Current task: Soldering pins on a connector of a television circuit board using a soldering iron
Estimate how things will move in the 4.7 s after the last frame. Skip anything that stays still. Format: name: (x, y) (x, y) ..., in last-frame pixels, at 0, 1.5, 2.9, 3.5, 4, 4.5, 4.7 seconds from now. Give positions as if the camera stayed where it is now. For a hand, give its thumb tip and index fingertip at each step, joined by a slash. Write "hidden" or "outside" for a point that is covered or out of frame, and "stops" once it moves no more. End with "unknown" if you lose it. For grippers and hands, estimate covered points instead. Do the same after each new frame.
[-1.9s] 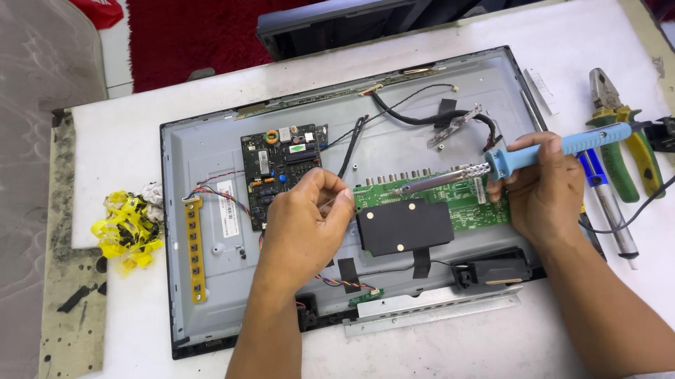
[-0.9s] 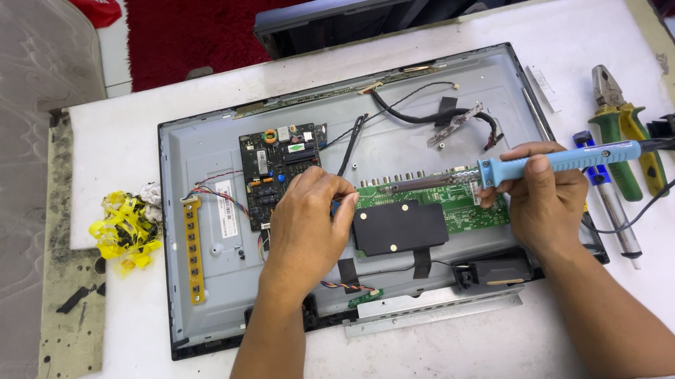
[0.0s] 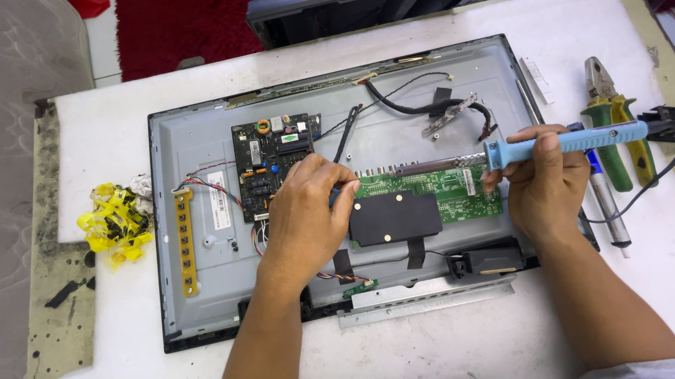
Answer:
light blue soldering iron: (510, 154) (503, 157) (487, 166) (486, 167) (502, 160) stops
thin solder wire: (364, 178) (353, 178) (343, 182) (342, 182) (358, 184) (354, 180) (365, 187)
left hand: (352, 185)/(350, 186) (342, 184)/(342, 182) (332, 184)/(331, 187) (328, 184)/(328, 186) (347, 187)/(346, 187) (344, 184)/(341, 185) (353, 190)/(351, 191)
right hand: (547, 137)/(511, 143) (540, 143)/(505, 149) (521, 159)/(488, 155) (522, 160)/(488, 155) (544, 152)/(505, 150) (547, 149)/(509, 150) (542, 151)/(503, 152)

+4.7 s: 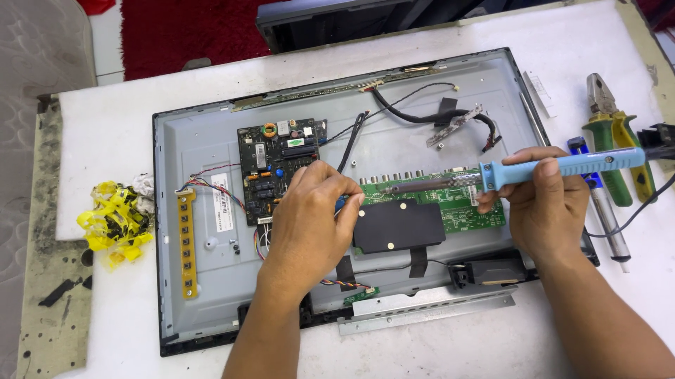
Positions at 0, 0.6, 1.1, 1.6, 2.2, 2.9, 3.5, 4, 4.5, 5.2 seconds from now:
light blue soldering iron: (505, 175) (515, 173) (510, 175) (508, 176) (526, 169) (525, 166) (510, 171) (486, 182) (495, 177) (499, 174)
thin solder wire: (369, 195) (359, 192) (359, 193) (376, 200) (378, 196) (381, 197) (357, 191) (342, 191) (348, 190) (362, 196)
left hand: (357, 197)/(355, 198) (345, 195)/(344, 195) (345, 195)/(344, 196) (363, 200)/(361, 203) (364, 196)/(364, 198) (368, 197)/(367, 200) (343, 192)/(343, 192) (326, 193)/(325, 198) (333, 194)/(334, 200) (348, 199)/(347, 205)
right hand: (547, 165)/(507, 165) (560, 161)/(519, 162) (554, 163)/(513, 164) (549, 163)/(511, 165) (570, 156)/(527, 159) (570, 155)/(528, 157) (551, 161)/(511, 163) (521, 183)/(489, 168) (531, 177)/(498, 165) (537, 174)/(503, 163)

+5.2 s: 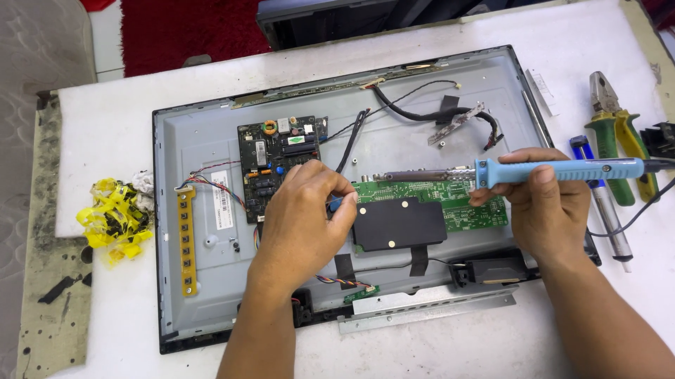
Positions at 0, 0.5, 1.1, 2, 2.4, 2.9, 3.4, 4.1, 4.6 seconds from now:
light blue soldering iron: (501, 173) (519, 169) (508, 171) (524, 164) (525, 164) (530, 164) (540, 161) (536, 163) (556, 158)
left hand: (349, 197)/(348, 203) (352, 190)/(348, 193) (360, 192)/(357, 196) (360, 188)/(357, 189) (369, 189)/(363, 191) (381, 192)/(375, 191) (372, 185)/(366, 187) (374, 187)/(368, 188) (380, 187)/(375, 188)
right hand: (540, 173)/(505, 161) (566, 164)/(524, 158) (552, 164)/(511, 161) (571, 155)/(528, 155) (573, 155)/(529, 156) (576, 152)/(532, 156) (589, 149)/(541, 153) (585, 152)/(540, 154) (611, 143)/(561, 149)

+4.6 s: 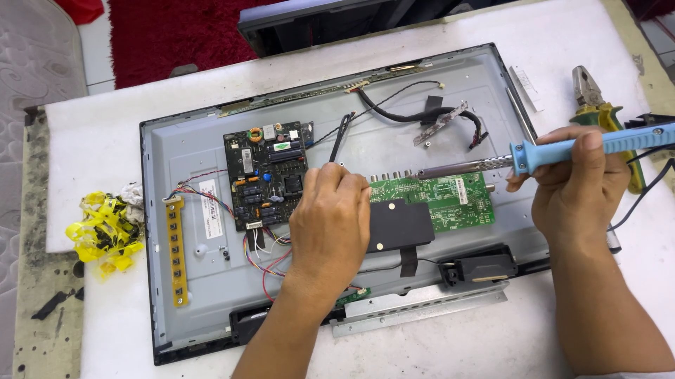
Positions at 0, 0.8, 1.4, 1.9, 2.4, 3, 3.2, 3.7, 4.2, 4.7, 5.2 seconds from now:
light blue soldering iron: (538, 155) (532, 159) (489, 173) (497, 170) (507, 166) (512, 166) (501, 171) (506, 168) (508, 169) (498, 170) (504, 168)
thin solder wire: hidden (366, 194) (354, 197) (351, 200) (367, 199) (361, 198) (368, 199) (363, 198) (353, 201) (364, 203) (357, 197)
left hand: (366, 189)/(362, 190) (352, 196)/(351, 198) (340, 200)/(337, 201) (337, 203)/(331, 208) (357, 203)/(353, 206) (346, 200)/(343, 203) (358, 201)/(353, 205) (349, 201)/(347, 206) (337, 202)/(335, 206) (352, 205)/(348, 210) (342, 202)/(340, 205)
right hand: (589, 138)/(543, 145) (582, 145)/(535, 150) (525, 164)/(490, 162) (535, 161)/(499, 161) (549, 158)/(511, 158) (556, 156)/(516, 155) (542, 159)/(503, 160) (550, 156)/(510, 158) (554, 156)/(512, 158) (540, 161)/(499, 159) (548, 159)/(508, 157)

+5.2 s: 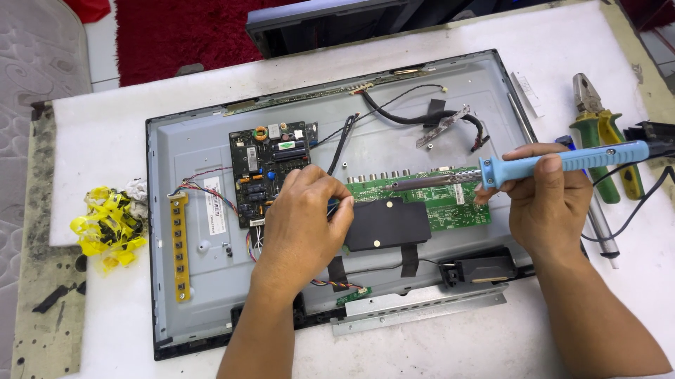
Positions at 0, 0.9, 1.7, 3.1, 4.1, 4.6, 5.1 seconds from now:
light blue soldering iron: (505, 171) (513, 166) (511, 166) (531, 165) (536, 158) (535, 155) (519, 156)
thin solder wire: (360, 197) (355, 192) (372, 197) (362, 194) (358, 191) (349, 203) (331, 202)
left hand: (346, 201)/(343, 204) (343, 196)/(337, 198) (362, 198)/(359, 202) (350, 195)/(348, 191) (349, 193)/(344, 191) (337, 204)/(333, 205) (318, 201)/(319, 204)
right hand: (549, 162)/(509, 160) (557, 157)/(517, 156) (554, 158)/(515, 156) (582, 153)/(534, 154) (586, 139)/(540, 148) (582, 135)/(537, 146) (564, 138)/(521, 147)

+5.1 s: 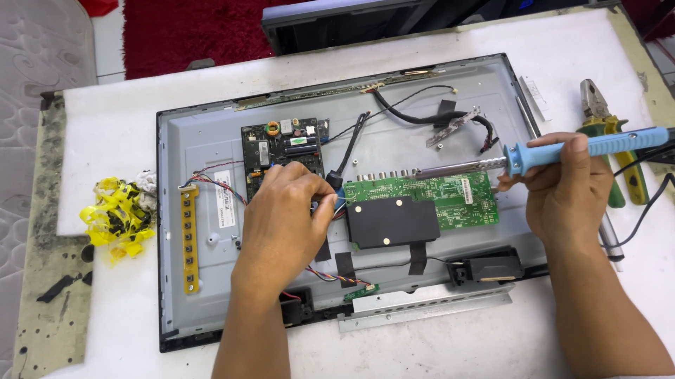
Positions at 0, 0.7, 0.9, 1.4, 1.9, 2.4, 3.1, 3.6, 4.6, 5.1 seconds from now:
light blue soldering iron: (530, 157) (474, 127) (469, 128) (475, 129) (490, 130) (488, 138) (480, 160) (510, 146) (470, 154) (460, 156)
thin solder wire: (343, 198) (342, 194) (343, 194) (347, 193) (348, 194) (347, 193) (346, 192) (349, 193) (332, 188) (334, 187)
left hand: (330, 196)/(330, 199) (325, 195)/(329, 203) (331, 194)/(331, 201) (335, 194)/(335, 202) (337, 194)/(338, 204) (335, 194)/(337, 203) (334, 193)/(335, 201) (336, 194)/(337, 203) (317, 188)/(317, 198) (319, 187)/(315, 199)
right hand: (577, 139)/(532, 148) (500, 93)/(471, 120) (492, 92)/(468, 120) (503, 96)/(470, 123) (521, 97)/(489, 122) (520, 104)/(485, 131) (511, 138)/(482, 151) (546, 121)/(510, 134) (499, 139)/(470, 144) (486, 142)/(457, 150)

